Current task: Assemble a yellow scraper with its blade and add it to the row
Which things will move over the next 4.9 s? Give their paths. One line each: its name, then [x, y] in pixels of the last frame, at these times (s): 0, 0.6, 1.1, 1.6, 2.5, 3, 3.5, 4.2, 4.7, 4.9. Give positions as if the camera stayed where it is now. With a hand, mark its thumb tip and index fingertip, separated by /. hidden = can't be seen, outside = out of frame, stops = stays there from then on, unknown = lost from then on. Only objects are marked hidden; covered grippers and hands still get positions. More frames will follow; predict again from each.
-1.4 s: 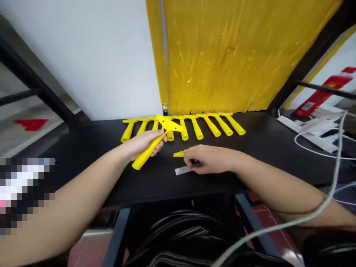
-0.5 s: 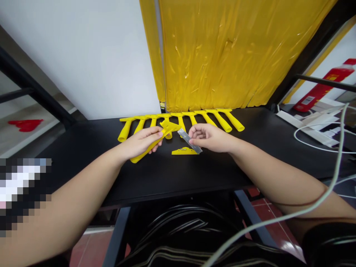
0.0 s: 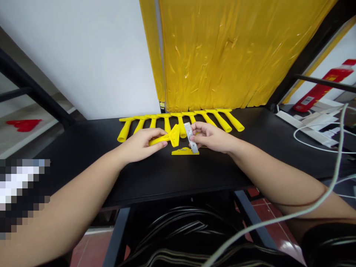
yellow scraper handle: [158, 140] [160, 145] [161, 146] [163, 147] [162, 145] [163, 146] [160, 143] [153, 146] [157, 141] [158, 143]
metal scraper blade: [191, 138] [192, 136] [193, 136] [186, 141] [184, 138] [183, 139] [178, 133] [173, 125] [176, 131] [178, 134]
yellow clamp plate: [185, 152] [185, 152] [185, 152] [185, 152] [185, 152] [185, 152] [185, 152] [184, 151] [187, 142] [191, 118]
left hand: [167, 144]/[167, 138] [169, 151]/[169, 141] [169, 151]/[169, 143] [171, 150]/[172, 142] [170, 148]/[183, 141] [170, 148]/[181, 141] [168, 144]/[178, 134] [167, 137]/[172, 126] [167, 142]/[173, 132] [167, 144]/[175, 135]
right hand: [188, 142]/[189, 136] [187, 132]/[187, 134] [187, 132]/[188, 135] [179, 142]/[187, 138] [199, 176]/[209, 172] unknown

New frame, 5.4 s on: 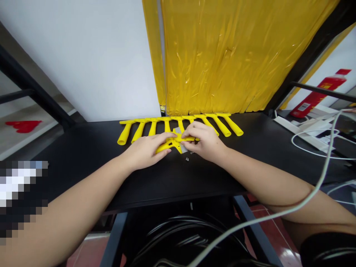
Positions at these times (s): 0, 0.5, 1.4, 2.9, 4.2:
metal scraper blade: [181, 140] [180, 141] [182, 143] [185, 141] [189, 140]
left hand: [170, 150]/[174, 136] [170, 149]/[173, 135] [170, 150]/[174, 136] [171, 150]/[178, 144] [175, 148]/[184, 142]
right hand: [184, 140]/[183, 141] [187, 136]/[186, 139] [179, 145]/[181, 145] [178, 145]/[183, 138] [183, 136]/[188, 137]

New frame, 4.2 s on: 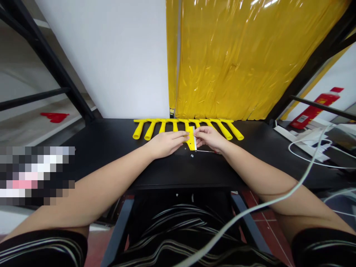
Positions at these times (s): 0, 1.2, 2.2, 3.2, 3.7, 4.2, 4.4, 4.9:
yellow scraper handle: [174, 141] [171, 138] [173, 140] [171, 133] [171, 134] [172, 137] stops
metal scraper blade: [195, 139] [188, 134] [192, 140] [187, 127] [186, 128] [189, 130] [190, 131] [191, 134]
yellow clamp plate: [191, 139] [184, 135] [188, 140] [184, 128] [183, 129] [186, 132] stops
left hand: [182, 144]/[190, 140] [175, 141]/[183, 140] [180, 144]/[186, 144] [173, 136]/[181, 134] [173, 136]/[181, 135] [178, 140]/[184, 138] [178, 140]/[185, 137] [178, 141]/[186, 140]
right hand: [189, 134]/[193, 136] [198, 150]/[194, 152] [192, 135]/[192, 135] [189, 146]/[186, 147] [191, 144]/[191, 147] [187, 140]/[189, 138] [185, 141]/[193, 135] [189, 135]/[192, 134]

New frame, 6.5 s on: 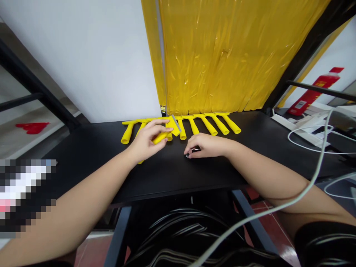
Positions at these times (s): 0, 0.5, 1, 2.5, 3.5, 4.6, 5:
yellow scraper handle: [157, 140] [151, 146] [148, 146] [156, 151] [153, 147] stops
metal scraper blade: [177, 124] [170, 116] [172, 118] [176, 122] [170, 121] stops
small screwdriver: [205, 150] [205, 150] [205, 150] [205, 150] [194, 136] [193, 137] [191, 131]
small silver screw: [188, 156] hidden hidden [182, 135] hidden hidden hidden
left hand: [166, 139]/[171, 132] [164, 133]/[160, 122] [162, 134]/[158, 123] [170, 139]/[166, 128] [166, 136]/[161, 126] stops
right hand: [190, 157]/[186, 157] [187, 155]/[187, 159] [185, 154]/[187, 158] [184, 134]/[185, 131] [200, 142]/[200, 141] [197, 142]/[196, 142] [193, 134]/[192, 132]

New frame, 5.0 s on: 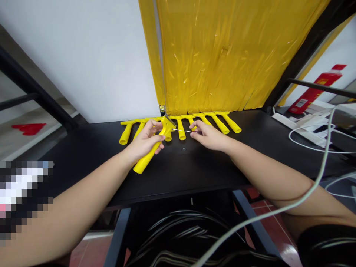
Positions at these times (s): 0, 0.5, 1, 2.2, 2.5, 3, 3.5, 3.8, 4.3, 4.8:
right hand: [192, 134]/[191, 131] [191, 129]/[193, 134] [191, 131]/[192, 130] [188, 134]/[191, 130] [188, 130]/[191, 133] [188, 132]/[192, 128] [190, 127]/[195, 131] [188, 130]/[193, 130] [188, 127]/[194, 135] [186, 128]/[194, 136]

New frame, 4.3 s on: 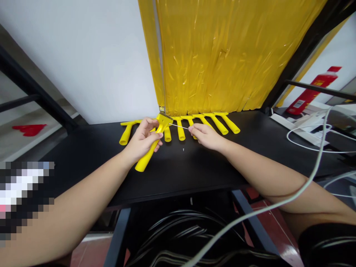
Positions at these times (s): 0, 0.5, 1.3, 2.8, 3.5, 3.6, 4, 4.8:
yellow scraper handle: [152, 148] [152, 147] [151, 144] [158, 158] [155, 155] stops
metal scraper blade: [167, 116] [167, 116] [166, 115] [183, 135] [177, 129] [176, 127] [171, 123] [171, 123]
small screwdriver: [189, 129] [188, 129] [188, 146] hidden [200, 126] [198, 126] [191, 132] [190, 133]
left hand: [164, 135]/[155, 126] [164, 138]/[154, 128] [163, 133]/[157, 119] [177, 150]/[176, 139] [172, 142]/[167, 133] [170, 142]/[165, 132] [169, 138]/[162, 128] [170, 140]/[163, 130]
right hand: [188, 128]/[193, 136] [186, 129]/[194, 137] [186, 149]/[181, 150] [177, 141]/[187, 139] [197, 129]/[193, 131] [196, 130]/[190, 132] [192, 137]/[196, 134] [190, 136]/[193, 135]

